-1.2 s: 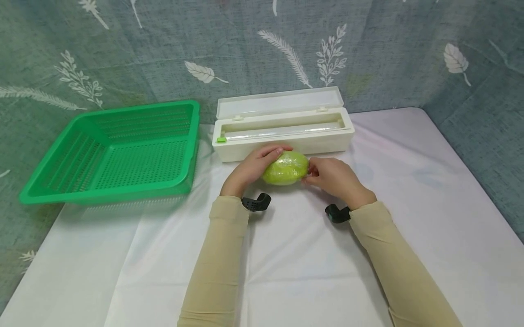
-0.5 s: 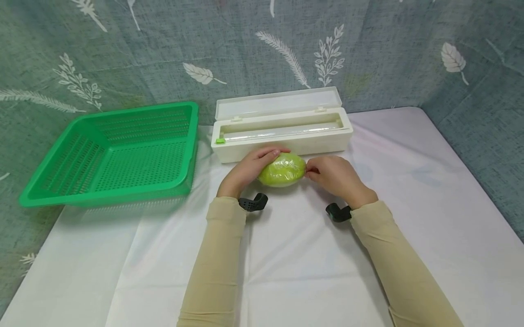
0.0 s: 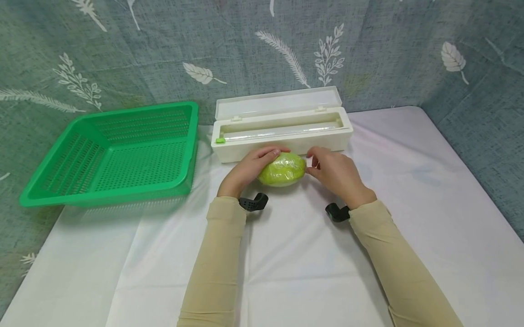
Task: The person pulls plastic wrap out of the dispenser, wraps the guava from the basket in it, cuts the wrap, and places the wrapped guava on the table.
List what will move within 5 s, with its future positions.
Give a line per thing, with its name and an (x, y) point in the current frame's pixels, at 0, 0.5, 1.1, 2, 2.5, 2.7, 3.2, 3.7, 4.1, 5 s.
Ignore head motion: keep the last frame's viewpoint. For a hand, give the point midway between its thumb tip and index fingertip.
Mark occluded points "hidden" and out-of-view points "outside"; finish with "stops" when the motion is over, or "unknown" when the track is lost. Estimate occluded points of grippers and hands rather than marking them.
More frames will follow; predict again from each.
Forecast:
left hand: (274, 151) (274, 150) (274, 151) (273, 149) (272, 149) (275, 150) (277, 149) (276, 150) (271, 154) (258, 176)
right hand: (296, 167) (297, 169) (295, 170) (296, 166) (293, 168) (293, 168) (293, 170) (294, 168) (282, 167) (286, 165)

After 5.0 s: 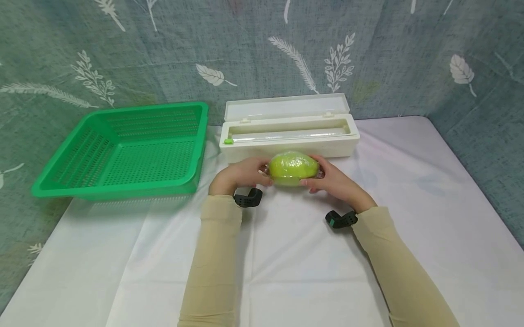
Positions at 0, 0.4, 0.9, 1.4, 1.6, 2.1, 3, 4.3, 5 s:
left hand: (265, 177) (261, 179) (259, 180) (257, 180) (257, 180) (258, 177) (259, 177) (257, 168) (255, 168)
right hand: (293, 168) (293, 167) (294, 168) (294, 169) (293, 169) (293, 170) (294, 168) (307, 168) (305, 168)

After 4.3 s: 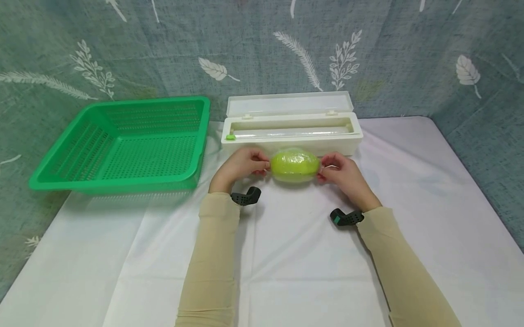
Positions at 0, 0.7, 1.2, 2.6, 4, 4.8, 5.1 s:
left hand: (259, 166) (257, 165) (260, 168) (267, 168) (283, 169) (281, 160) (279, 159)
right hand: (310, 166) (307, 167) (310, 168) (309, 168) (304, 164) (297, 168) (298, 167)

